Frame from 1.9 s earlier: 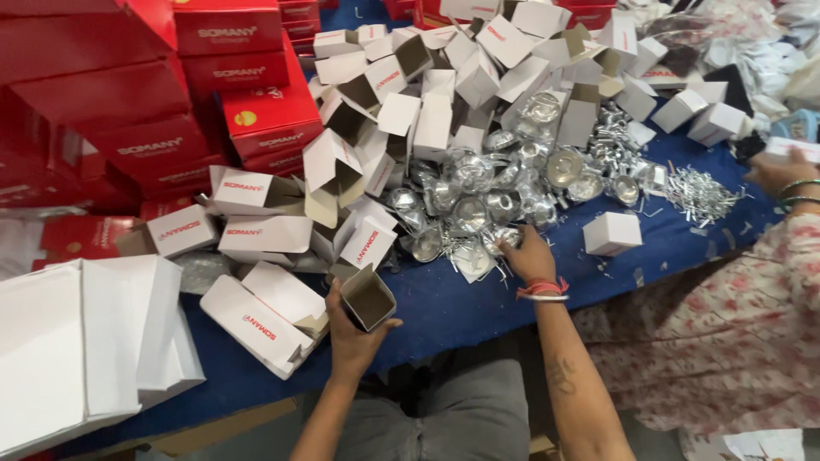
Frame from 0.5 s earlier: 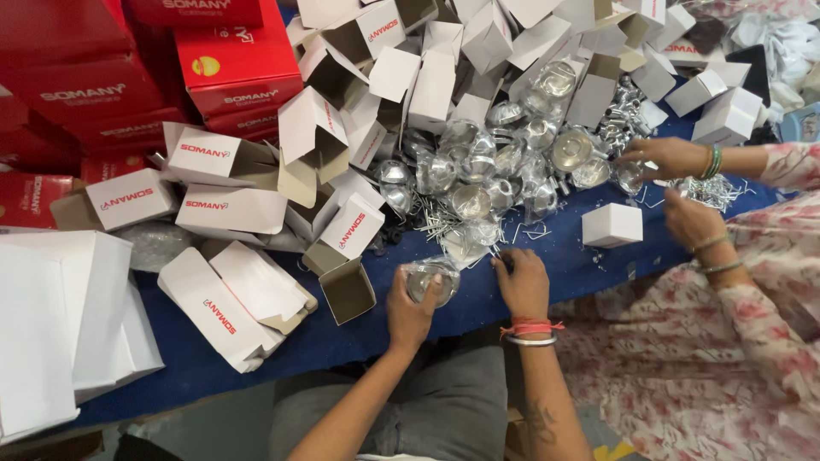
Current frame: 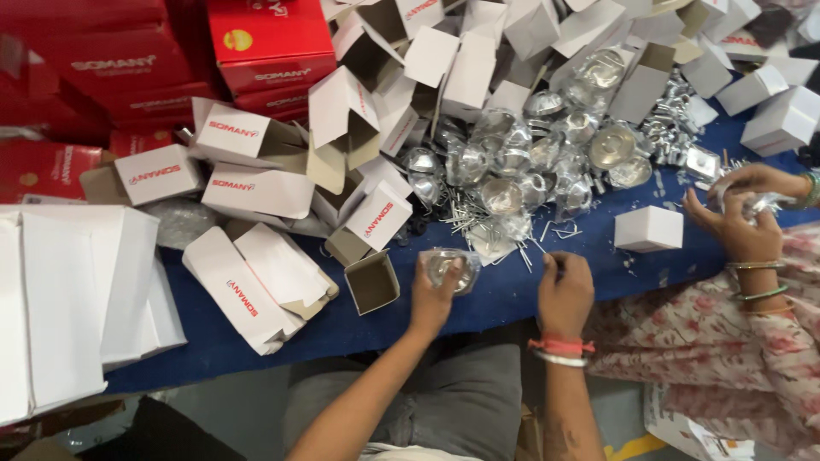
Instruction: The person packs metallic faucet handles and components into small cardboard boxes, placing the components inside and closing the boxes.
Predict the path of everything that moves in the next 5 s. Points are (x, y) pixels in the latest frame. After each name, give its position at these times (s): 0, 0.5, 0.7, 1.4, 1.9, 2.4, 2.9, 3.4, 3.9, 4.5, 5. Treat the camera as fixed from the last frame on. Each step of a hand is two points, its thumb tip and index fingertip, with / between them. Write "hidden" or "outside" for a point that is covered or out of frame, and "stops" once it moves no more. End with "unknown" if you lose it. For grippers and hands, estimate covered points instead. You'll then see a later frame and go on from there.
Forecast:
small metal hex key: (545, 254) (453, 266) hidden hidden hidden hidden hidden hidden hidden hidden hidden
small black rubber washers: hidden hidden hidden hidden (424, 220) (465, 230) (453, 270) (451, 277) hidden hidden hidden
left hand: (457, 264)/(443, 252) (447, 262)/(440, 255) (442, 262)/(436, 260) (431, 270)/(425, 255) (434, 263)/(430, 260) (435, 263)/(429, 260) (434, 263)/(438, 261) (428, 262)/(440, 263) (436, 274)/(438, 255) (432, 264)/(441, 265) (443, 263)/(435, 254)
right hand: (545, 255)/(548, 258) (463, 279)/(461, 270) (463, 219)/(468, 210) (421, 227)/(420, 216) (425, 227)/(424, 214) (464, 235)/(461, 222) (454, 280)/(452, 263) (442, 284)/(448, 267) (447, 286)/(449, 266) (448, 274)/(454, 249) (454, 281)/(460, 254)

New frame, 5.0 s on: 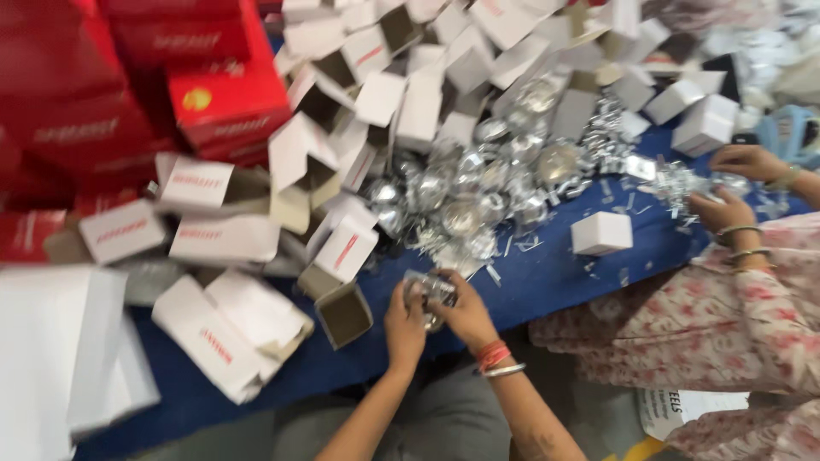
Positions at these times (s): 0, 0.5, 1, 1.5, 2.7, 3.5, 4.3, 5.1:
round chrome flange in plastic wrap: hidden hidden hidden hidden hidden hidden (469, 232) (438, 296)
left hand: (416, 291)/(409, 283) (416, 295)/(414, 289) (407, 285)/(415, 287) (411, 290)/(416, 289) (421, 294)/(412, 283) (439, 296)/(429, 286) (429, 288)/(423, 281) (432, 293)/(424, 284)
right hand: (429, 306)/(431, 279) (430, 304)/(432, 291) (429, 307)/(440, 289) (424, 331)/(432, 328) (430, 310)/(438, 285) (435, 307)/(439, 293) (481, 233)/(487, 228) (443, 296)/(451, 293)

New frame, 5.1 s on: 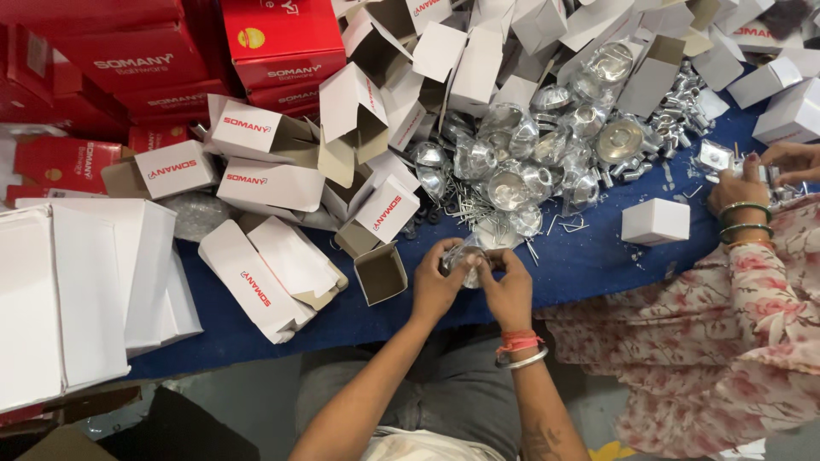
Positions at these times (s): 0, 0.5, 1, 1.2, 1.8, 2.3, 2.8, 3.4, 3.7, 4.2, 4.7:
small white cardboard box: (381, 274) (381, 274) (381, 274) (381, 274) (381, 274) (378, 274) (365, 259) (371, 282) (369, 288) (377, 285) (380, 272)
round chrome flange in plastic wrap: (461, 264) (468, 267) (468, 271) (469, 265) (393, 295) (380, 275) (380, 277) (381, 279) (381, 284) (387, 280) (374, 273)
round chrome flange in plastic wrap: (473, 260) (471, 265) (473, 269) (474, 263) (397, 290) hidden hidden (384, 283) (385, 289) (391, 286) (378, 280)
bunch of chrome faucet connectors: hidden hidden hidden hidden hidden hidden hidden hidden hidden (632, 155) (550, 197)
left hand: (468, 256)/(459, 246) (458, 254)/(457, 247) (464, 259)/(466, 244) (462, 257)/(465, 242) (396, 305)/(334, 275) (407, 291)/(368, 250) (404, 287)/(366, 248) (410, 286)/(373, 263) (411, 288)/(372, 264) (416, 288)/(374, 260) (408, 292)/(354, 253)
right hand: (478, 261)/(486, 259) (469, 262)/(475, 252) (470, 269)/(476, 255) (470, 265)/(475, 253) (400, 293)/(405, 267) (384, 279)/(375, 268) (379, 283)/(376, 279) (668, 154)/(670, 149) (632, 150)/(642, 149) (618, 156)/(637, 161) unknown

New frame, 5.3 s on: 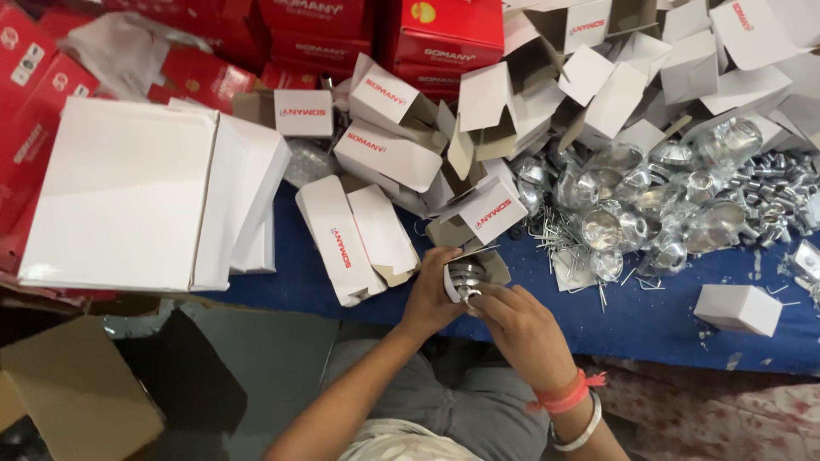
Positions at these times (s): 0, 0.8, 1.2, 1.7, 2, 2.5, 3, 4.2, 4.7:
small white cardboard box: (473, 277) (474, 278) (474, 276) (475, 280) (472, 277) (471, 278) (470, 277) (519, 293) (531, 296)
bunch of chrome faucet connectors: (471, 296) (477, 278) (519, 292) (481, 293) (473, 282) (468, 288) (465, 289) hidden hidden
left hand: (476, 304)/(458, 251) (479, 306)/(463, 251) (485, 312)/(461, 250) (482, 309)/(462, 251) (482, 310)/(460, 250) (481, 311)/(464, 250) (478, 315)/(467, 252) (513, 295)/(511, 262) (519, 318)/(517, 291)
right hand: (476, 311)/(473, 299) (477, 300)/(474, 296) (504, 282)/(504, 279) (480, 300)/(480, 285) (481, 295)/(478, 280) (490, 299)/(481, 291) (497, 311)/(489, 285) (546, 298)/(549, 270) (541, 317)/(550, 294)

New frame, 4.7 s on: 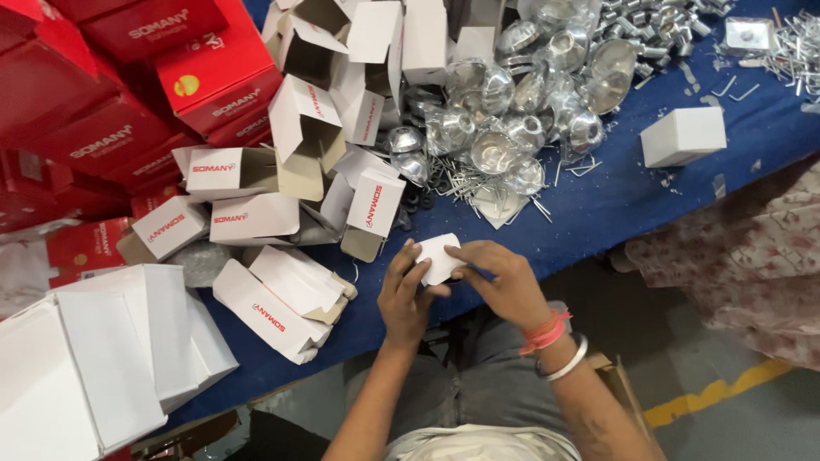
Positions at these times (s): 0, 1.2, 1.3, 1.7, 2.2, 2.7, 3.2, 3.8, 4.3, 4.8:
small white cardboard box: (438, 259) (444, 254) (445, 254) (444, 258) (442, 260) (441, 258) (450, 259) (635, 263) (764, 123) (760, 105)
left hand: (447, 282)/(427, 260) (435, 279)/(432, 268) (435, 279)/(432, 270) (424, 290)/(430, 280) (421, 294)/(429, 284) (422, 295)/(434, 283) (455, 283)/(446, 247) (606, 315)/(610, 263) (492, 303)/(489, 276) (496, 306)/(497, 282)
right hand: (455, 273)/(449, 249) (466, 278)/(460, 262) (466, 277)/(461, 263) (456, 290)/(456, 272) (463, 289)/(455, 277) (465, 290)/(453, 276) (466, 280)/(481, 260) (594, 272)/(673, 261) (742, 146)/(788, 122) (668, 158)/(769, 110)

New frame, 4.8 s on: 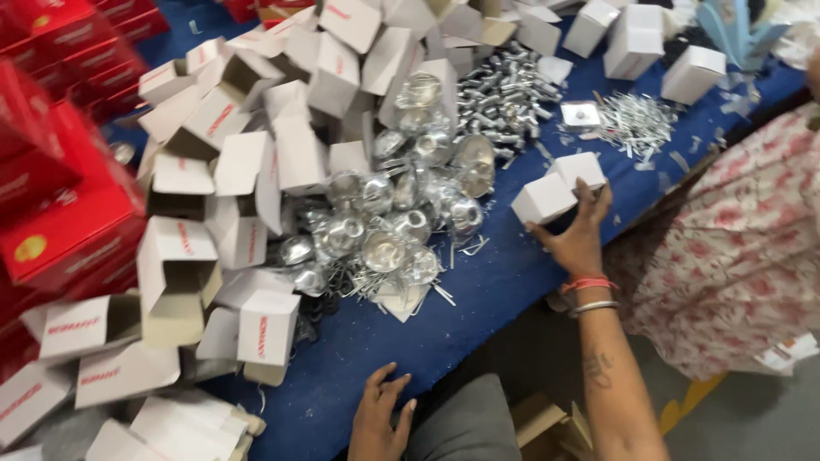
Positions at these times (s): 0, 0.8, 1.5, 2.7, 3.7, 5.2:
round brass-tinted flange in plastic wrap: (473, 164) (486, 158) (496, 149) (422, 405) (315, 418) (346, 392)
round chrome flange in plastic wrap: hidden hidden (473, 162) (343, 425) (293, 428) (317, 410)
left hand: (411, 404)/(407, 378) (404, 414)/(401, 389) (403, 428)/(400, 406) (337, 417)/(336, 394) (293, 415)/(296, 399) (308, 402)/(310, 384)
right hand: (526, 226)/(585, 179) (472, 188)/(459, 169) (476, 161)/(486, 142) (394, 406)/(387, 399) (341, 407)/(338, 386) (339, 389)/(344, 379)

